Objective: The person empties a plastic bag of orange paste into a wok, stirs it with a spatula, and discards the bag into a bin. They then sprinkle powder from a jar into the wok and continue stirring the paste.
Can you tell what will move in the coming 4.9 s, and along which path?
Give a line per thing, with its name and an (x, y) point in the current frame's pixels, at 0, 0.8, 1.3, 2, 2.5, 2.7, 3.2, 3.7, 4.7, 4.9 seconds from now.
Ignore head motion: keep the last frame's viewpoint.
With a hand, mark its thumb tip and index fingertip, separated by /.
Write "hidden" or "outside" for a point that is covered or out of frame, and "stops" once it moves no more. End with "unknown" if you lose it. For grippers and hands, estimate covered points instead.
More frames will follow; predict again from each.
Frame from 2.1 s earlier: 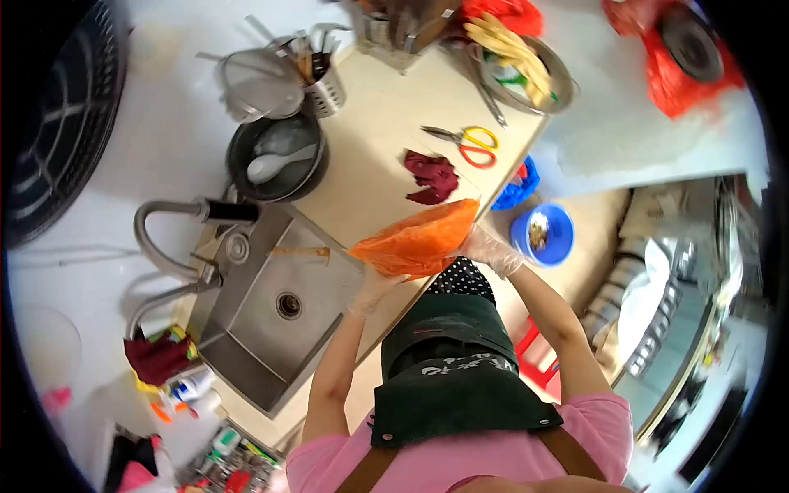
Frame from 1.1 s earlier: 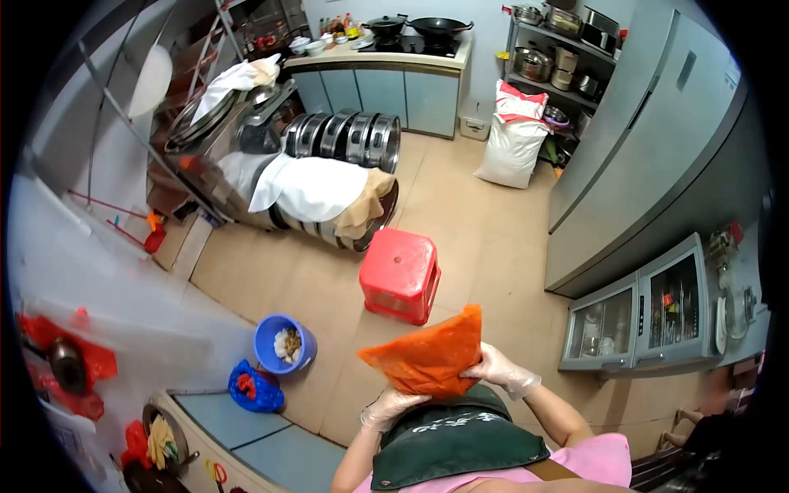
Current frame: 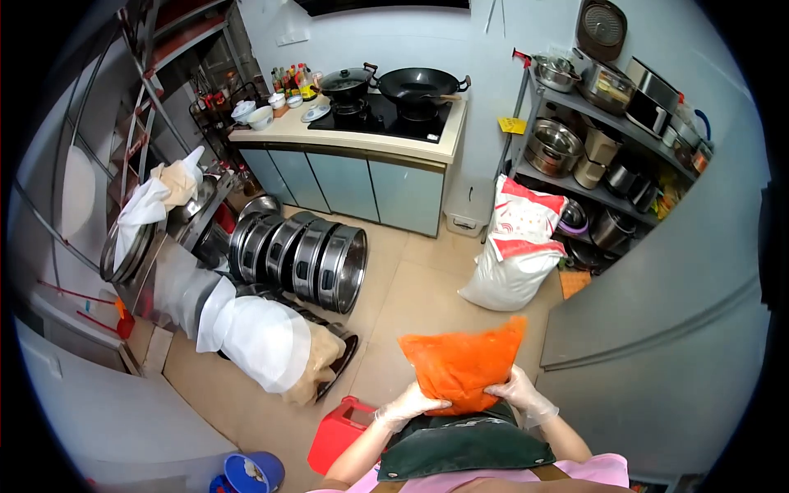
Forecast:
clear plastic bag of orange paste: (464, 365) (412, 127) (413, 61) (401, 53) (406, 50) (408, 55) (409, 46) stops
left hand: (450, 401)/(448, 371) (402, 137)/(404, 136) (405, 70)/(415, 76) (395, 55)/(403, 56) (404, 48)/(409, 46) (399, 59)/(405, 64) (403, 46)/(400, 39) (409, 42)/(409, 42) (414, 40)/(414, 42) (413, 36)/(414, 39)
right hand: (483, 387)/(485, 363) (425, 138)/(432, 130) (421, 59)/(431, 54) (412, 50)/(411, 41) (421, 46)/(420, 45) stops

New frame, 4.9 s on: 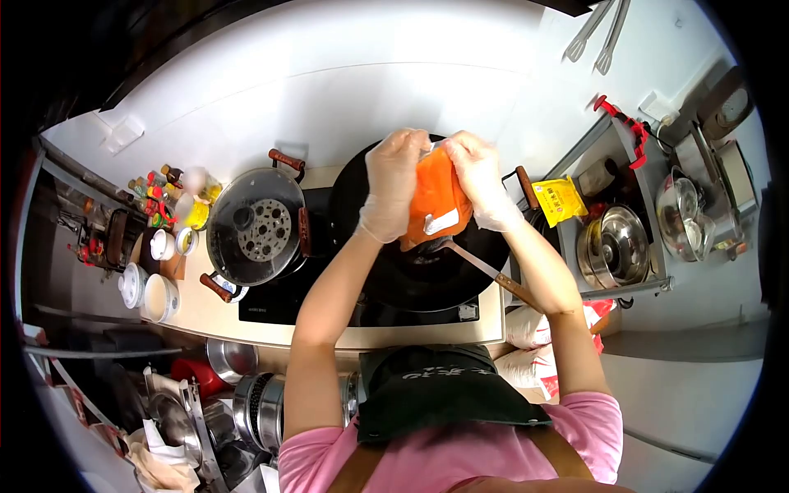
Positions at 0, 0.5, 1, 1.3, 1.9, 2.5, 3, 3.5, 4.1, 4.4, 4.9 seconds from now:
clear plastic bag of orange paste: (436, 197) (443, 195) (440, 196) (445, 201) (449, 204) (446, 207) (441, 194) (449, 187) (447, 185) (436, 184) (422, 190)
left hand: (421, 135)/(428, 145) (437, 158)/(437, 159) (430, 156)/(429, 161) (439, 161)/(440, 167) (443, 158)/(446, 163) (443, 157)/(444, 163) (414, 166)/(416, 157) (386, 160)/(391, 159) (390, 168)/(390, 165) (366, 159)/(365, 154) (384, 189)/(388, 173)
right hand: (443, 143)/(438, 152) (459, 148)/(451, 143) (480, 142)/(472, 142) (488, 152)/(482, 149) (482, 161)/(481, 161) (464, 163)/(462, 161) (464, 139)/(451, 143) (491, 130)/(479, 134) (491, 127)/(479, 133) (493, 128)/(482, 132) (462, 125)/(448, 132)

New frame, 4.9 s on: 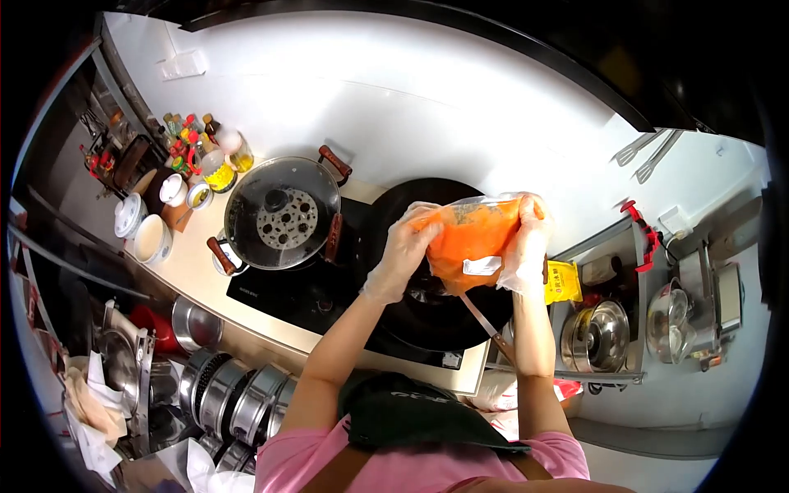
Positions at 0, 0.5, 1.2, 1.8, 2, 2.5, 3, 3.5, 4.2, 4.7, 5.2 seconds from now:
clear plastic bag of orange paste: (471, 240) (475, 235) (475, 242) (479, 251) (478, 246) (493, 247) (493, 243) (495, 238) (499, 231) (496, 230) (484, 245)
metal spatula with wooden handle: (483, 320) (483, 320) (483, 320) (480, 326) (491, 334) (496, 328) (493, 318) (496, 321) (501, 320) (508, 326) (509, 338)
left hand: (438, 227)/(446, 215) (467, 181)/(478, 191) (493, 216)/(494, 208) (492, 219)/(492, 217) (488, 211)/(487, 209) (502, 213)/(502, 214) (499, 213)/(497, 213) (497, 204)/(495, 204) (501, 195)/(496, 192) (497, 189)/(494, 188) (489, 205)/(486, 205)
right hand: (523, 196)/(511, 198) (505, 217)/(499, 214) (493, 212)/(492, 212) (505, 362)/(513, 332) (515, 374)/(517, 345) (519, 370)/(520, 341) (517, 355)/(515, 327) (520, 359)/(520, 329) (523, 360)/(521, 330) (527, 368)/(528, 337) (526, 379)/(527, 350)

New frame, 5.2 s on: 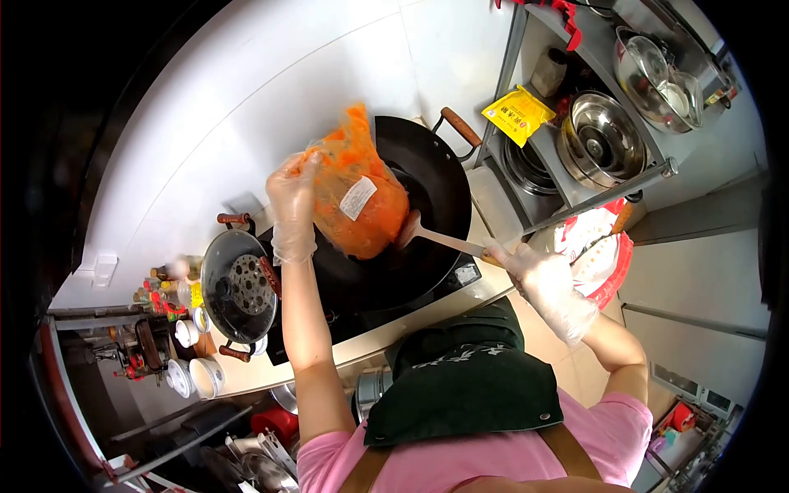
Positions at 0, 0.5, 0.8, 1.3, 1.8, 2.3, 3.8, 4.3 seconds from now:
clear plastic bag of orange paste: (353, 187) (352, 196) (349, 184) (345, 197) (320, 201) (318, 210) (340, 225) (329, 210)
metal spatula with wooden handle: (462, 245) (454, 250) (452, 251) (460, 256) (474, 281) stops
left hand: (317, 155)/(320, 154) (323, 168)/(326, 164) (302, 150)/(307, 148) (293, 161)/(298, 160) (254, 180)/(257, 172) (256, 191)/(260, 180) (268, 193)/(272, 189) (229, 205)/(236, 202)
right hand: (522, 268)/(493, 242) (507, 265)/(477, 243) (504, 263)/(476, 243) (511, 268)/(489, 245) (459, 233)/(446, 229) (347, 168)/(341, 152) (305, 189)/(299, 174) (463, 188)/(461, 173)

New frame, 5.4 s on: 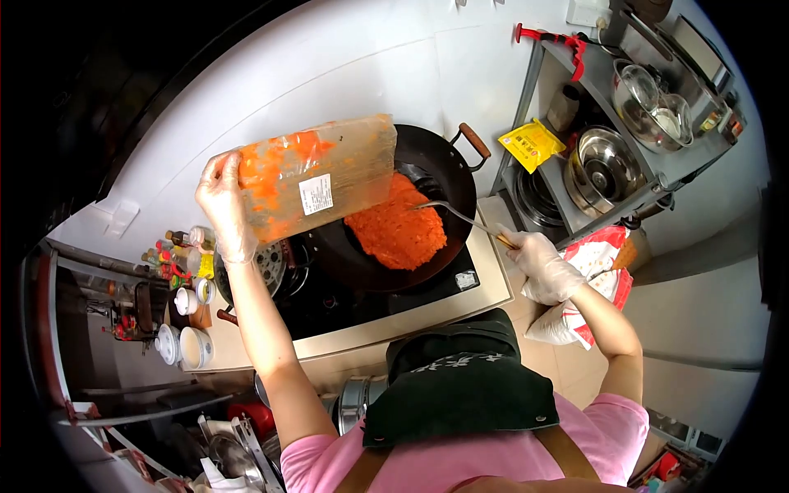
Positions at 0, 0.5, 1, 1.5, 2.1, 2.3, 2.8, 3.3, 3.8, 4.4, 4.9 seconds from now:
clear plastic bag of orange paste: (316, 177) (320, 179) (357, 194) (382, 197) (386, 199) (378, 179) (314, 159) (267, 191) (232, 218) (244, 223) (252, 223)
metal spatula with wooden handle: (471, 221) (475, 224) (435, 240) (419, 245) (417, 242) (418, 217) (449, 207) (431, 209) (422, 214) (419, 219) (418, 222)
left hand: (234, 155)/(239, 154) (235, 155)/(239, 153) (277, 160)/(282, 162) (289, 159)/(295, 159) (323, 148)/(329, 148) (319, 151)/(324, 150) (225, 154)/(236, 150) (175, 204)/(185, 197) (154, 247)/(161, 239) (169, 244)/(175, 238) (179, 237)/(188, 230)
right hand: (510, 249)/(498, 226) (516, 253)/(502, 252) (480, 258)/(460, 257) (471, 265)/(438, 274) (467, 276)/(431, 280) (474, 267)/(436, 270) (496, 248)/(484, 243) (492, 234)/(472, 208) (486, 245)/(474, 208) stops

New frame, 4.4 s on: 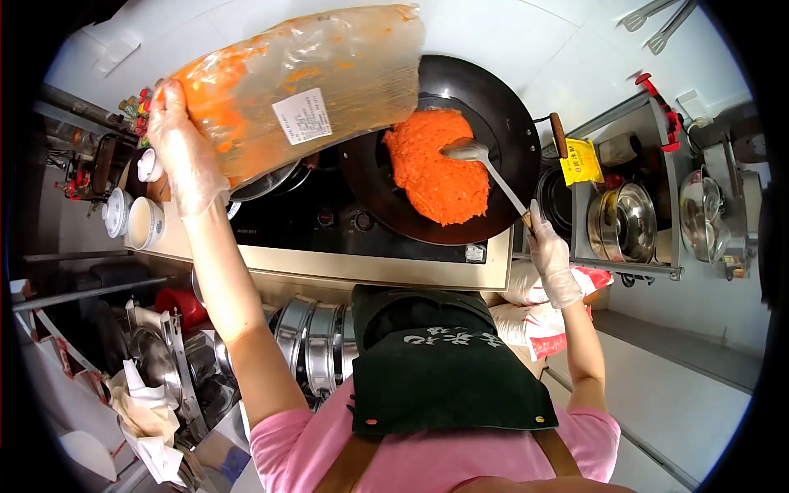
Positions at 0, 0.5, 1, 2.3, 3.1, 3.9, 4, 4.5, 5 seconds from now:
clear plastic bag of orange paste: (298, 89) (314, 94) (218, 216) (258, 320) (263, 321) (264, 317) (263, 317) (276, 320) (316, 356)
metal spatula with wooden handle: (507, 189) (504, 187) (510, 185) (474, 184) stops
left hand: (170, 81)/(183, 75) (190, 75)/(207, 69) (108, 265)/(117, 244) (197, 354)/(205, 346) (202, 358)/(209, 351) (202, 354)/(213, 346) (202, 355)/(212, 347) (210, 356)/(223, 350) (262, 409)/(270, 397)
right hand: (533, 237)/(536, 201) (532, 239)/(536, 204) (533, 237)/(537, 205) (428, 220)/(400, 208) (434, 207)/(410, 191) (432, 215)/(404, 208) (439, 208)/(409, 198) (427, 218)/(406, 211) (437, 219)/(420, 218)

